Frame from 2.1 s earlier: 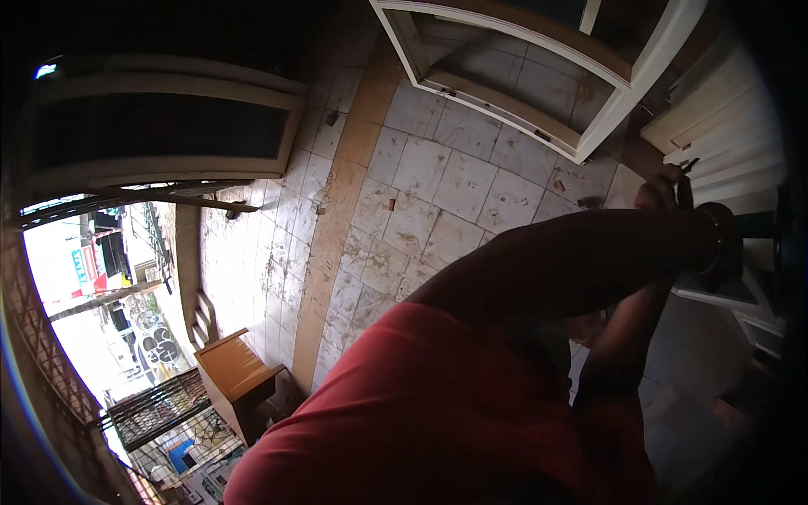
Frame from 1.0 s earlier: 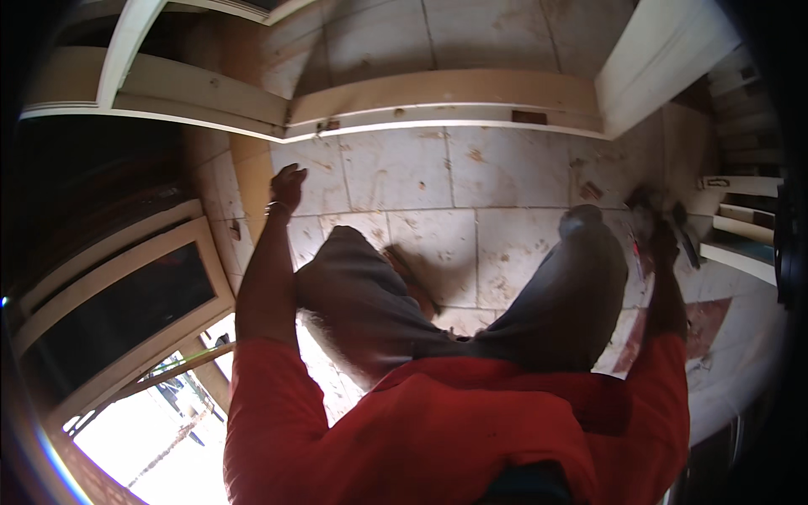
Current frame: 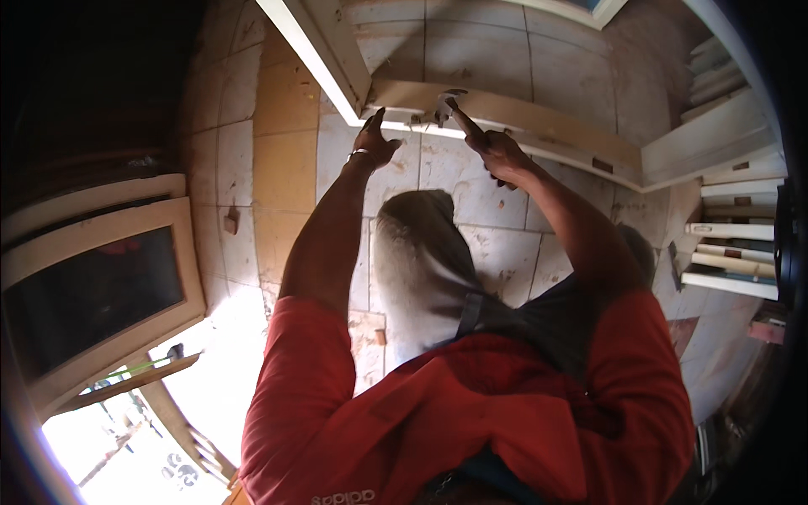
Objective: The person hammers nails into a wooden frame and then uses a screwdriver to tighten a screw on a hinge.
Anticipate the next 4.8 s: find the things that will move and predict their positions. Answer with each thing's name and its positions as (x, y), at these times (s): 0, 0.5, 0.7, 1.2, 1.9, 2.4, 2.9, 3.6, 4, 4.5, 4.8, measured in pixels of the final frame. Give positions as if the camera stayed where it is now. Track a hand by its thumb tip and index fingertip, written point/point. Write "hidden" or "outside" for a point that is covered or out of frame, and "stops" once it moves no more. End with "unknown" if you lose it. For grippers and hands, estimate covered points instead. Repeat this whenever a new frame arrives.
claw hammer with wooden handle: (465, 122) (460, 109) (458, 130) (461, 193) (441, 174) (408, 185) (419, 213) (414, 212) (395, 157) (400, 211) (411, 167)
metal hinge: (425, 120) (425, 120) (425, 120) (418, 121) (403, 117) stops
left hand: (401, 142)/(380, 108) (373, 120)/(373, 103) (382, 124)/(382, 109) (416, 139)/(417, 116) (353, 89)/(353, 93) (343, 102)/(344, 103) (352, 101)/(351, 99) (340, 105)/(338, 105) stops
right hand: (472, 135)/(471, 116) (461, 124)/(468, 143) (453, 143)/(460, 138) (484, 202)/(493, 190) (456, 186)/(468, 172) (428, 192)/(429, 177) (441, 207)/(439, 194) (436, 212)/(434, 196) (419, 172)/(429, 158) (425, 212)/(428, 195) (426, 182)/(435, 170)

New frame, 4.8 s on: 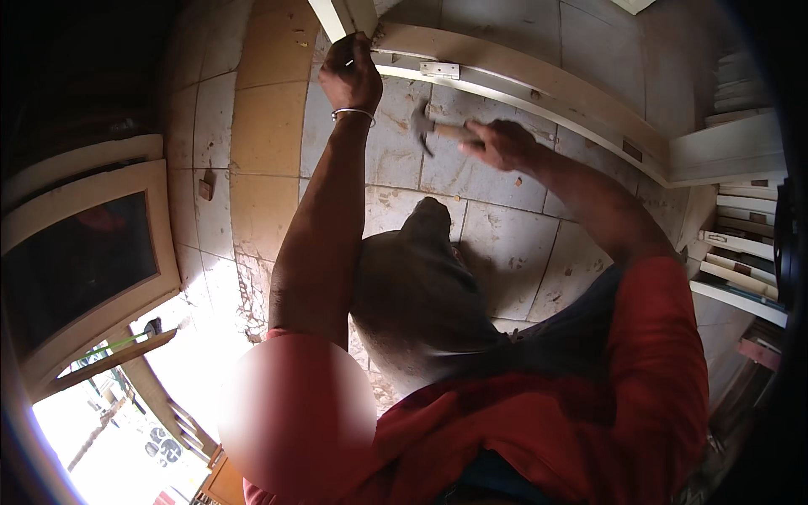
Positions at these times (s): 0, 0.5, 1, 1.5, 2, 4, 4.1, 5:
claw hammer with wooden handle: (448, 131) (459, 203) (475, 209) (521, 102) (493, 105) (467, 157) (467, 160) (475, 149)
left hand: (361, 37)/(359, 38) (366, 37)/(362, 40) (422, 44)/(415, 36) (450, 71)/(447, 65) (441, 68)/(437, 64) (410, 67)/(409, 68) (409, 67)/(408, 67) (412, 84)/(406, 62)
right hand: (464, 152)/(473, 139) (475, 210)/(481, 191) (491, 214)/(496, 191) (519, 117)/(507, 134) (502, 107)/(467, 116) (481, 181)/(493, 170) (486, 184)/(497, 172) (499, 164)/(493, 142)

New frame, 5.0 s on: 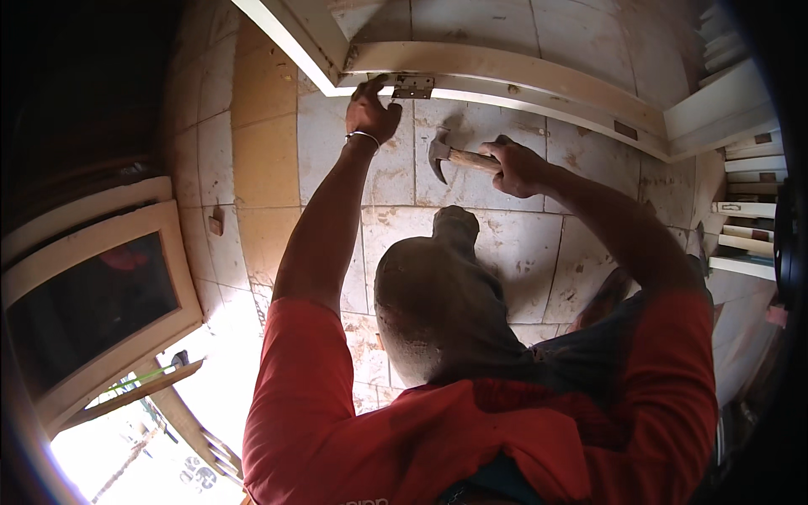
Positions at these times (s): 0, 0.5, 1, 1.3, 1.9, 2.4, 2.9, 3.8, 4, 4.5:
claw hammer with wooden handle: (465, 158) (501, 68) (501, 42) (462, 61) (422, 74) (404, 71) (430, 87) (480, 75) (494, 73) (484, 99)
left hand: (394, 102)/(385, 81) (402, 103)/(400, 106) (434, 94)/(437, 99) (425, 95)/(432, 98) (420, 93)/(428, 96) (418, 109)/(430, 114) outside outside outside outside
right hand: (490, 169)/(482, 147) (476, 12)/(479, 13) outside (400, 31)/(407, 32) (330, 62)/(346, 58) (334, 70)/(348, 70) (351, 80)/(347, 78) (358, 86)/(366, 89) (541, 8)/(541, 25) (493, 123)/(494, 134)

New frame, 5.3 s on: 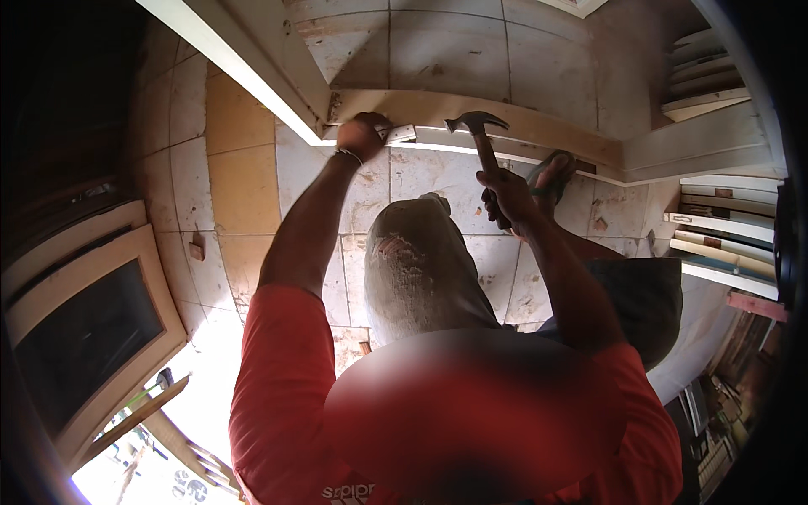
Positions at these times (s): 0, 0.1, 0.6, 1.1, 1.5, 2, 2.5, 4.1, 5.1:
claw hammer with wooden handle: (485, 149) (482, 148) (471, 167) (423, 191) (417, 136) (420, 157) (402, 108) (409, 134) (428, 207)
left hand: (395, 130)/(383, 115) (386, 117)/(372, 109) (395, 145)/(393, 115) outside/(101, 22) outside outside outside stops
right hand: (480, 176)/(484, 185) (479, 178)/(485, 183) (488, 187)/(495, 172) (446, 206)/(452, 190) (437, 165)/(441, 148) (443, 178)/(440, 151) (431, 141)/(434, 119) (431, 154)/(436, 131) (454, 213)/(461, 197)

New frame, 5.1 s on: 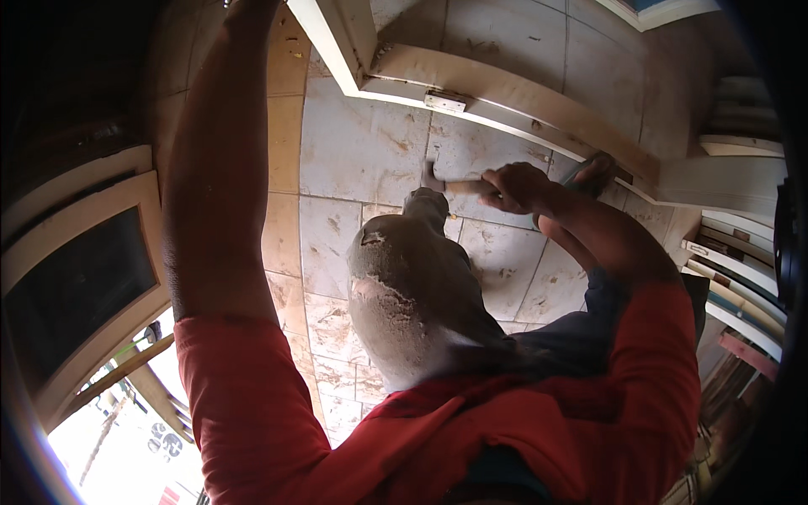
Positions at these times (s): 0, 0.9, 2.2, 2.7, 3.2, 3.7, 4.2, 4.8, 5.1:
claw hammer with wooden handle: (461, 187) (637, 205) (556, 323) (586, 305) (622, 279) (476, 140) (473, 144) (531, 149) (522, 153)
left hand: outside (444, 130)/(444, 122) (422, 66)/(426, 54) (416, 66)/(410, 53) (415, 93)/(415, 79) (431, 107)/(417, 103) (354, 129)/(349, 113) (406, 94)/(418, 109) (403, 87)/(422, 86)
right hand: (488, 198)/(497, 183) (645, 238)/(656, 226) (524, 333)/(521, 335) (512, 341)/(509, 342) (617, 297)/(621, 299) (468, 149)/(453, 154) (458, 150)/(446, 163) (507, 159)/(501, 164) (498, 172)/(495, 172)

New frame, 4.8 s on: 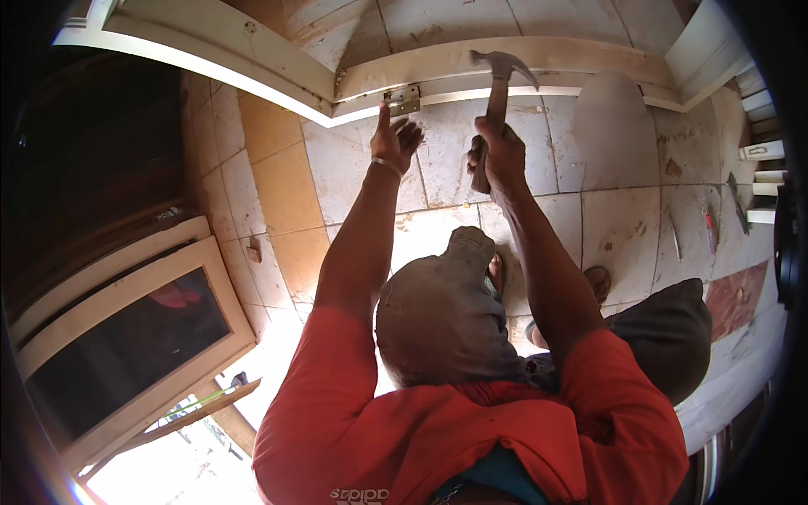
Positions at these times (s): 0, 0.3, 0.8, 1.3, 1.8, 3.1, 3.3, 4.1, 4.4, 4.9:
claw hammer with wooden handle: (497, 101) (495, 110) (453, 103) (505, 98) (458, 70) (456, 212) stops
metal hinge: (403, 101) (402, 95) (398, 96) (394, 99) (290, 220) (267, 256) (272, 252) (359, 176) (392, 117) hidden
left hand: (381, 107)/(404, 117) (377, 103)/(391, 95) (383, 109)/(394, 106) (379, 111)/(387, 111) (352, 155)/(360, 163) (282, 256)/(275, 259) (278, 252)/(275, 255) (382, 176)/(375, 172) (371, 140)/(389, 132) (582, 477)/(591, 452)
right hand: (477, 122)/(479, 131) (478, 140)/(480, 143) (452, 107)/(441, 122) (491, 108)/(481, 114) (447, 90)/(443, 102) (447, 181)/(448, 157) (413, 115)/(403, 89) (440, 93)/(438, 96) (500, 122)/(485, 112) outside/(617, 446)

